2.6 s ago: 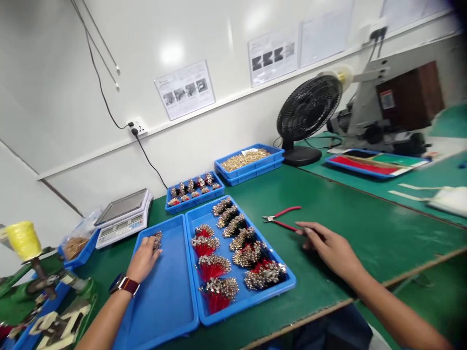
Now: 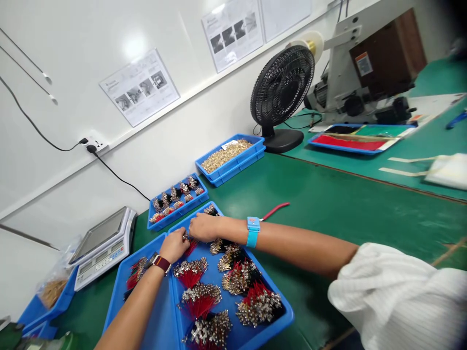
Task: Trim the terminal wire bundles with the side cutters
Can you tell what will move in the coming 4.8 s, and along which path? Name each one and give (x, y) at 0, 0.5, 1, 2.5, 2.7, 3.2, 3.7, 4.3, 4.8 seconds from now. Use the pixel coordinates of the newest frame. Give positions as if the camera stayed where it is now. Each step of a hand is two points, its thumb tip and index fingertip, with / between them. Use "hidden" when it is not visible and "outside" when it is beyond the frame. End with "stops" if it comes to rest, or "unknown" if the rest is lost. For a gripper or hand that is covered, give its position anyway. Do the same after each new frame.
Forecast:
red, green and black terminal wire bundle: (188, 243) (177, 234) (162, 223) (187, 276) (184, 275) (178, 263) (181, 266) (176, 262) (171, 257)
left hand: (192, 239)/(188, 236) (184, 229)/(182, 230) (166, 218)/(168, 219) (192, 303)/(194, 303) (200, 280)/(195, 297) (178, 267)/(182, 277) (180, 255)/(188, 280) (177, 254)/(185, 275) (171, 252)/(183, 262)
right hand: (195, 244)/(191, 236) (196, 252)/(193, 244) (171, 230)/(164, 214) (158, 300)/(181, 278) (156, 292)/(174, 275) (167, 252)/(150, 250) (165, 250)/(152, 248) (170, 250)/(162, 250) (169, 242)/(152, 229)

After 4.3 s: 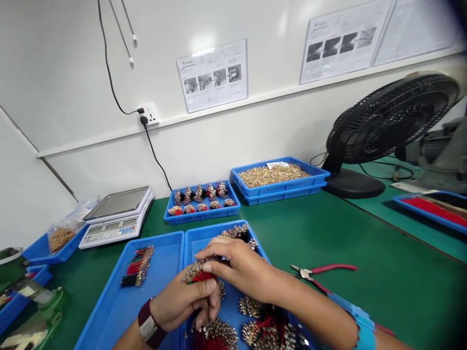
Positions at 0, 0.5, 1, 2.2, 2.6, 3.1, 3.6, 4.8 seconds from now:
red, green and black terminal wire bundle: (199, 275) (195, 266) (195, 275) (196, 268) stops
left hand: (216, 274)/(213, 302) (208, 267)/(214, 283) (208, 278)/(220, 306) (212, 263)/(218, 278) (212, 264)/(217, 282) (207, 263)/(214, 283) (203, 266)/(213, 287) (211, 264)/(214, 277)
right hand: (204, 262)/(193, 257) (211, 254)/(193, 228) (204, 264)/(196, 260) (209, 254)/(194, 242) (207, 255)/(201, 254) (209, 256)/(205, 258) (208, 255)/(210, 257) (206, 259)/(208, 260)

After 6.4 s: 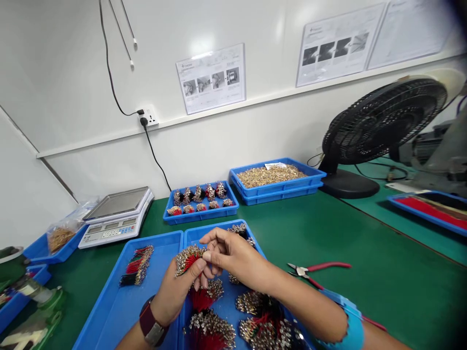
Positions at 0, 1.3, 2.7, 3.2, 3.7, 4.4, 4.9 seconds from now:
red-handled side cutters: (317, 277) (317, 277) (292, 242) (268, 229) (262, 223) (237, 236) (239, 236)
red, green and black terminal wire bundle: (190, 262) (220, 284) (178, 251) (183, 245) (187, 245) (195, 246) (200, 244)
left hand: (206, 257)/(209, 273) (238, 270)/(233, 294) (186, 239)/(192, 255) (191, 235)/(196, 250) unknown
right hand: (203, 255)/(203, 247) (196, 294)/(179, 248) (291, 245)/(291, 244) (256, 232)/(255, 232) (251, 223)/(251, 221) (240, 247)/(227, 229) (238, 248)/(236, 238)

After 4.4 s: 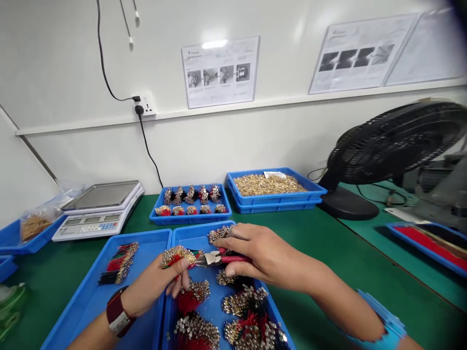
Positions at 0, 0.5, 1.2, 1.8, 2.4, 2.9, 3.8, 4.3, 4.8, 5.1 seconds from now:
red, green and black terminal wire bundle: (177, 260) (183, 258) (179, 267) (179, 266) (179, 266) (178, 265) (180, 270) stops
left hand: (192, 253)/(187, 285) (195, 250)/(196, 279) (194, 260)/(195, 287) (195, 261)/(194, 288) (194, 261)/(194, 285) (192, 261)/(194, 286) (196, 265)/(195, 285) stops
right hand: (228, 272)/(215, 243) (226, 271)/(225, 253) (226, 271)/(224, 252) (221, 270)/(222, 252) (220, 272)/(220, 253) (219, 273)/(221, 258) (220, 269)/(222, 254) (220, 274)/(226, 261) (222, 271)/(224, 255) (220, 274)/(222, 257)

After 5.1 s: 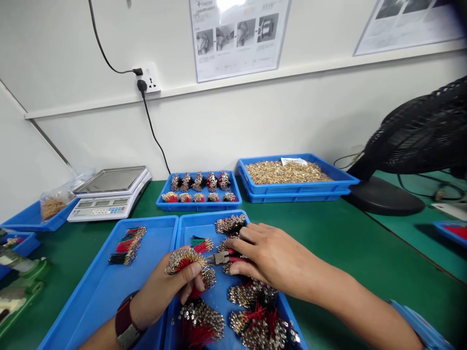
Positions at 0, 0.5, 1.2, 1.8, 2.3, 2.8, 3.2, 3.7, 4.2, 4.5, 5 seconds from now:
left hand: (203, 261)/(198, 279) (201, 259)/(200, 275) (204, 265)/(197, 282) (204, 263)/(198, 283) (204, 261)/(199, 272) (204, 265)/(198, 280) (204, 261)/(201, 273) (207, 268)/(199, 286) (205, 260)/(198, 275) (204, 262)/(199, 268) (203, 266)/(200, 273)
right hand: (228, 271)/(230, 250) (228, 274)/(236, 259) (230, 275)/(231, 254) (228, 279)/(235, 261) (229, 268)/(231, 249) (228, 275)/(228, 254) (230, 276)/(238, 262) (230, 275)/(231, 255) (229, 279)/(240, 266) (230, 276)/(231, 255) (229, 283)/(231, 259)

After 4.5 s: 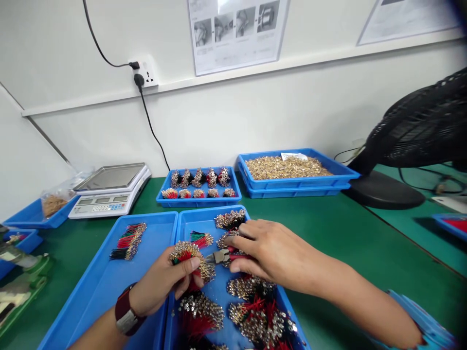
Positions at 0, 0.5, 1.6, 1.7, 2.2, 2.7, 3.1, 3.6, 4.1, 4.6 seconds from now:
red-handled side cutters: (233, 254) (231, 258) (232, 263) (232, 264) (232, 260) (233, 253) (233, 254) (233, 258) (233, 258) (233, 251)
red, green and black terminal wire bundle: (187, 256) (187, 258) (191, 266) (191, 266) (190, 262) (187, 261) (189, 262) (190, 265) (186, 258) (189, 258)
left hand: (203, 256)/(199, 261) (203, 260)/(200, 266) (210, 272)/(201, 278) (209, 273)/(201, 278) (205, 266)/(202, 277) (201, 261)/(203, 268) (205, 263)/(200, 270) (206, 267)/(200, 276) (201, 257)/(202, 262) (203, 261)/(200, 266)
right hand: (229, 269)/(231, 249) (228, 275)/(230, 253) (229, 279)/(229, 258) (229, 280)/(230, 259) (231, 276)/(237, 259) (231, 268)/(232, 249) (229, 268)/(231, 247) (230, 272)/(228, 252) (231, 271)/(233, 252) (230, 266)/(232, 245)

